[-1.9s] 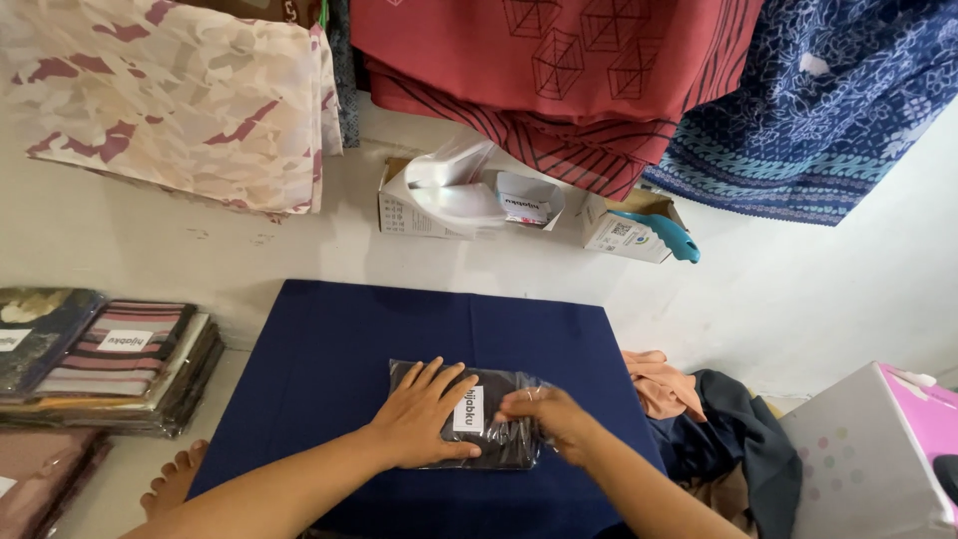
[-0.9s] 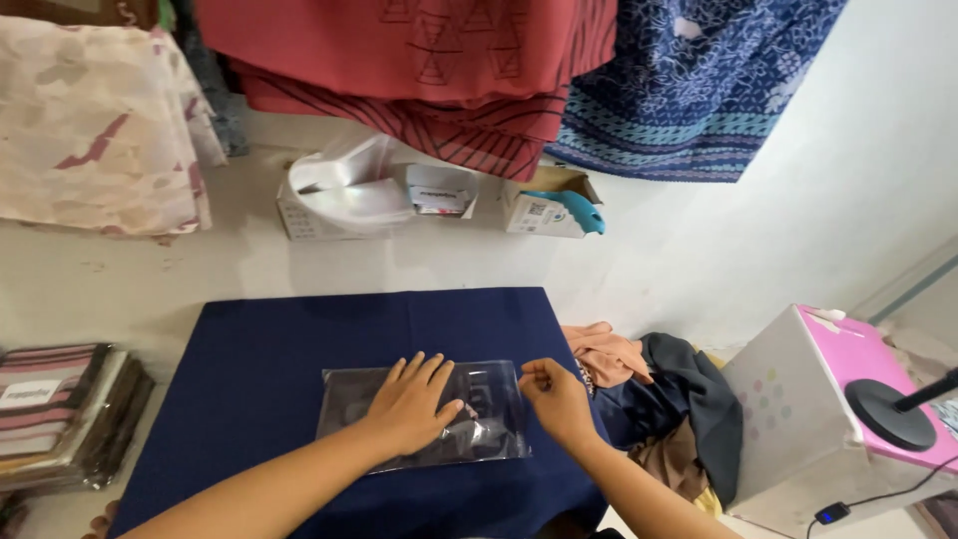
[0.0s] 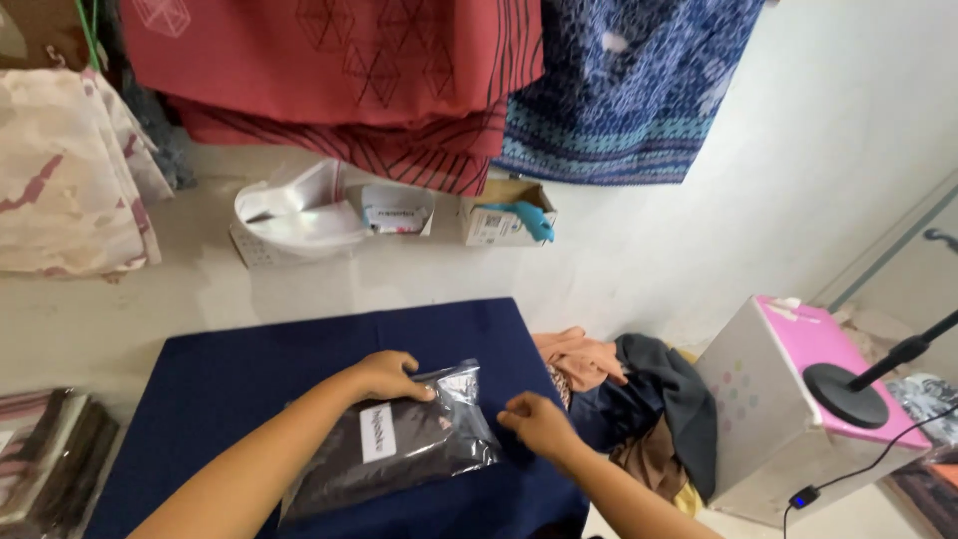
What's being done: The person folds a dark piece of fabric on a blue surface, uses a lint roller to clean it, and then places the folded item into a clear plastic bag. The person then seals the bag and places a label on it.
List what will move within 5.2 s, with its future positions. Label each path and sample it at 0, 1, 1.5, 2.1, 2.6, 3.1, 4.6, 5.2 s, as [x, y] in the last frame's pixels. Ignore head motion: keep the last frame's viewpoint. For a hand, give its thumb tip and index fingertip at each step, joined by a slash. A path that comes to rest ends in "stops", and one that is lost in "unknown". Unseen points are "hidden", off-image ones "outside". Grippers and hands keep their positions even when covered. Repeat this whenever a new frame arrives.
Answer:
dark folded fabric in clear plastic bag: [389, 443] [411, 379] [410, 389] [411, 358] [406, 427] [406, 410] [412, 396] [425, 392]
left hand: [427, 399]/[414, 379] [383, 352]/[390, 329] [385, 334]/[390, 333] [373, 368]/[377, 360] [364, 488]/[377, 475] [358, 489]/[363, 483] [423, 425]/[421, 385] [444, 390]/[428, 352]
right hand: [503, 416]/[507, 417] [447, 350]/[446, 319] [457, 337]/[450, 330] [450, 358]/[440, 340] [464, 469]/[446, 452] [468, 479]/[455, 471] [460, 431]/[457, 448] [476, 417]/[477, 406]

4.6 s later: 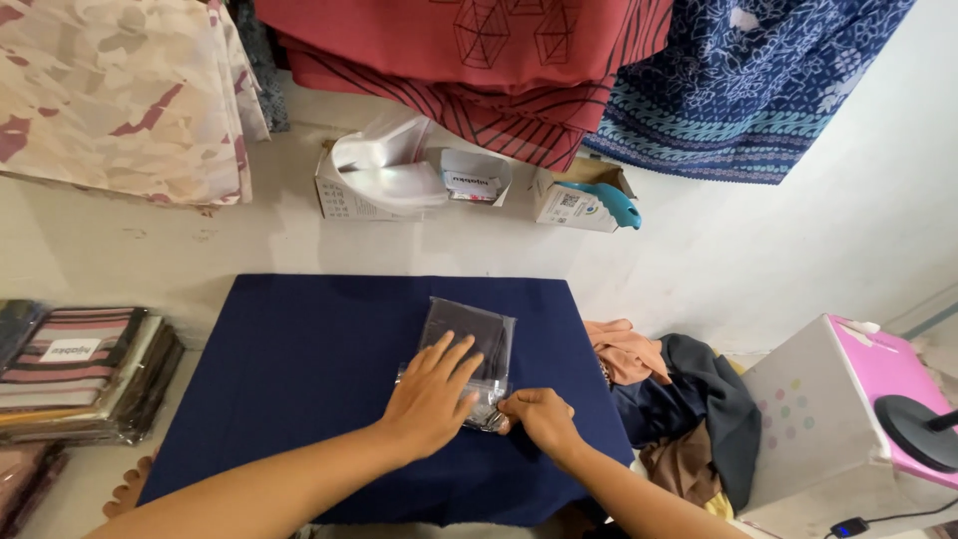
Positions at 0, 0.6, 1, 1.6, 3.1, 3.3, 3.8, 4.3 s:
dark folded fabric in clear plastic bag: [463, 362] [473, 360] [467, 361] [466, 361] [455, 365] [456, 365] [482, 345] [474, 391]
left hand: [471, 392]/[473, 353] [491, 361]/[478, 321] [485, 367]/[484, 332] [484, 371]/[482, 325] [415, 435]/[433, 399] [412, 418]/[428, 391] [438, 345]/[440, 330] [447, 354]/[423, 342]
right hand: [505, 404]/[499, 420] [523, 393]/[525, 383] [464, 357]/[476, 317] [460, 358]/[476, 320] [474, 354]/[482, 327] [473, 354]/[477, 328] [509, 369]/[512, 333] [500, 347]/[515, 343]

